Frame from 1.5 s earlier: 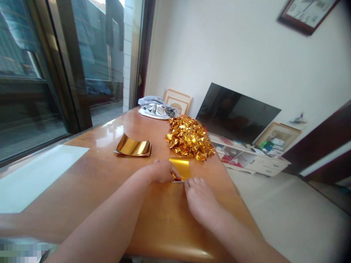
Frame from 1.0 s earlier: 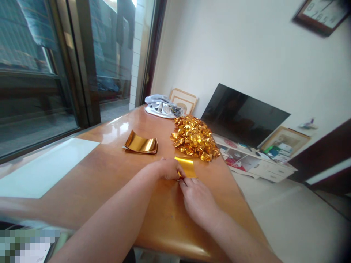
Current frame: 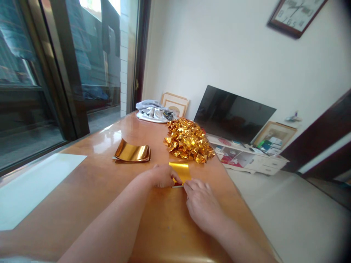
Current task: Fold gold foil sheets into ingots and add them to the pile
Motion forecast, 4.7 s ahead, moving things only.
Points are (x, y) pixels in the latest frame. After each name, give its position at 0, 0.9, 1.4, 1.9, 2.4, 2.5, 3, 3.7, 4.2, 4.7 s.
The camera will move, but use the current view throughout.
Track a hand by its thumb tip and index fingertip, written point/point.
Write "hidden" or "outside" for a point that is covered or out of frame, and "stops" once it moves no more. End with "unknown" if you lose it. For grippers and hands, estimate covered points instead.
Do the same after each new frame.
gold foil sheet with white back: (180, 174) (182, 172) (183, 172) (184, 171) (187, 170) (187, 170) (188, 169) (188, 166) (193, 162) (191, 162)
left hand: (171, 184)/(181, 184) (170, 181)/(183, 186) (181, 187)/(182, 184) (180, 183)/(182, 184) (184, 178)/(184, 180) (185, 178)/(183, 181) (185, 175)/(183, 180) (186, 168)/(178, 175) (189, 169)/(187, 171) (180, 166)/(179, 167)
right hand: (191, 196)/(183, 185) (195, 182)/(193, 185) (192, 182)/(188, 184) (195, 185)/(192, 183) (188, 180)/(187, 182) (189, 180)/(187, 182) (190, 178)/(190, 178) (197, 172)/(195, 175) (191, 177)/(189, 177) (198, 168)/(193, 165)

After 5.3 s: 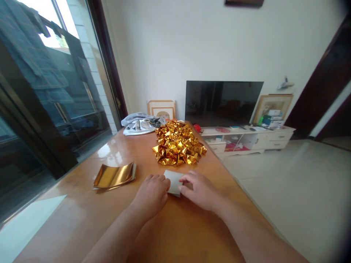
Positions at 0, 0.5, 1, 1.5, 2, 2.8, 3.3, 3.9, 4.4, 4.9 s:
left hand: (163, 192)/(168, 193) (169, 195)/(171, 198) (165, 198)/(168, 202) (165, 193)/(165, 196) (165, 193)/(166, 195) (165, 195)/(166, 195) (164, 196)/(166, 196) (166, 194)/(173, 194) unknown
right hand: (182, 188)/(181, 184) (181, 202)/(178, 194) (184, 195)/(182, 199) (184, 190)/(185, 192) (184, 191)/(185, 194) (184, 193)/(185, 195) stops

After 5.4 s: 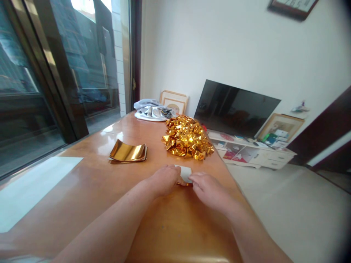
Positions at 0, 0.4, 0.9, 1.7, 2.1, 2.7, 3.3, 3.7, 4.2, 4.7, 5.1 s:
left hand: (181, 183)/(188, 186) (180, 185)/(185, 184) (178, 183)/(187, 186) (169, 179)/(176, 180) (168, 179)/(174, 179) stops
right hand: (194, 184)/(188, 185) (185, 199)/(188, 183) (189, 192)/(184, 177) (186, 198)/(179, 183) (181, 197)/(173, 183) (181, 198)/(174, 183) (195, 199)/(191, 185) (199, 197)/(193, 186) (194, 173)/(192, 176) (181, 171)/(183, 167) (179, 170)/(182, 171)

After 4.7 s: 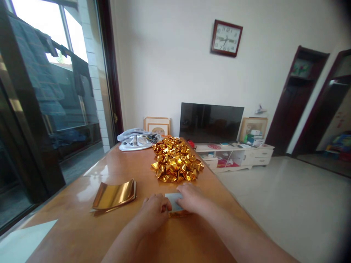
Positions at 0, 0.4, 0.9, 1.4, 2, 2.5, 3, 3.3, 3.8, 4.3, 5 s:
gold foil sheet with white back: (175, 204) (178, 205) (184, 200) (188, 205) (189, 213) (190, 213) (191, 214) (189, 213) (189, 208) stops
left hand: (162, 214)/(170, 212) (164, 215)/(169, 213) (167, 200)/(170, 198) (173, 209)/(177, 201) (173, 214)/(182, 211) (195, 237)/(184, 219) (198, 239)/(188, 222) (191, 229)/(185, 223) (186, 211)/(182, 221) (178, 208)/(179, 211) (180, 207)/(181, 213)
right hand: (177, 201)/(178, 195) (174, 200)/(178, 200) (187, 193)/(187, 190) (192, 203)/(190, 198) (196, 211)/(191, 207) (207, 224)/(201, 215) (208, 223)/(203, 224) (201, 225)/(201, 232) (198, 208)/(199, 212) (195, 204)/(194, 206) (193, 216)/(190, 215)

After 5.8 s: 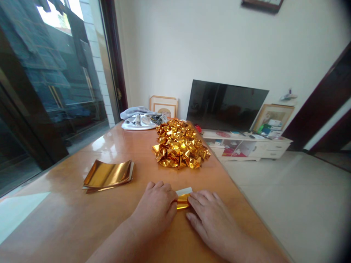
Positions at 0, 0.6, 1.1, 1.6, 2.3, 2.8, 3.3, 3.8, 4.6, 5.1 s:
left hand: (175, 201)/(174, 207) (176, 198)/(176, 204) (176, 201)/(172, 210) (171, 203)/(169, 212) (170, 202)/(169, 213) (170, 201)/(169, 212) (169, 202)/(170, 212) (175, 205)/(173, 213) (185, 218)/(179, 212) (181, 217)/(180, 211)
right hand: (190, 214)/(187, 205) (191, 215)/(188, 197) (190, 214)/(188, 196) (191, 214)/(188, 196) (190, 214)/(188, 196) (190, 214)/(188, 196) (190, 214)/(188, 196) (191, 214)/(188, 196) (191, 214)/(188, 198) (191, 214)/(188, 201)

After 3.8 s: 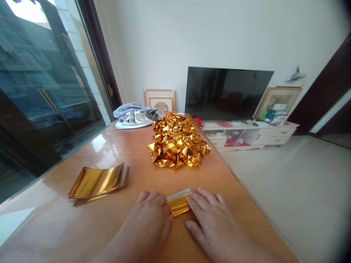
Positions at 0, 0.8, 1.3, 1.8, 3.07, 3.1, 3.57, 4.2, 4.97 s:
gold foil sheet with white back: (178, 203) (180, 206) (180, 205) (180, 205) (178, 210) (178, 209) (177, 208) (176, 210) (174, 213)
left hand: (171, 215)/(169, 222) (181, 230)/(176, 222) (177, 230)/(176, 222) (178, 241)/(177, 223) (179, 255)/(181, 222) (179, 255)/(181, 222) (178, 254)/(182, 223) (159, 231)/(168, 238) (156, 221)/(167, 225)
right hand: (189, 223)/(186, 200) (189, 223)/(186, 203) (188, 224)/(186, 207) (189, 226)/(188, 209) (192, 252)/(189, 214) (194, 250)/(191, 213) (194, 230)/(182, 213) (191, 239)/(182, 221) (182, 251)/(167, 228)

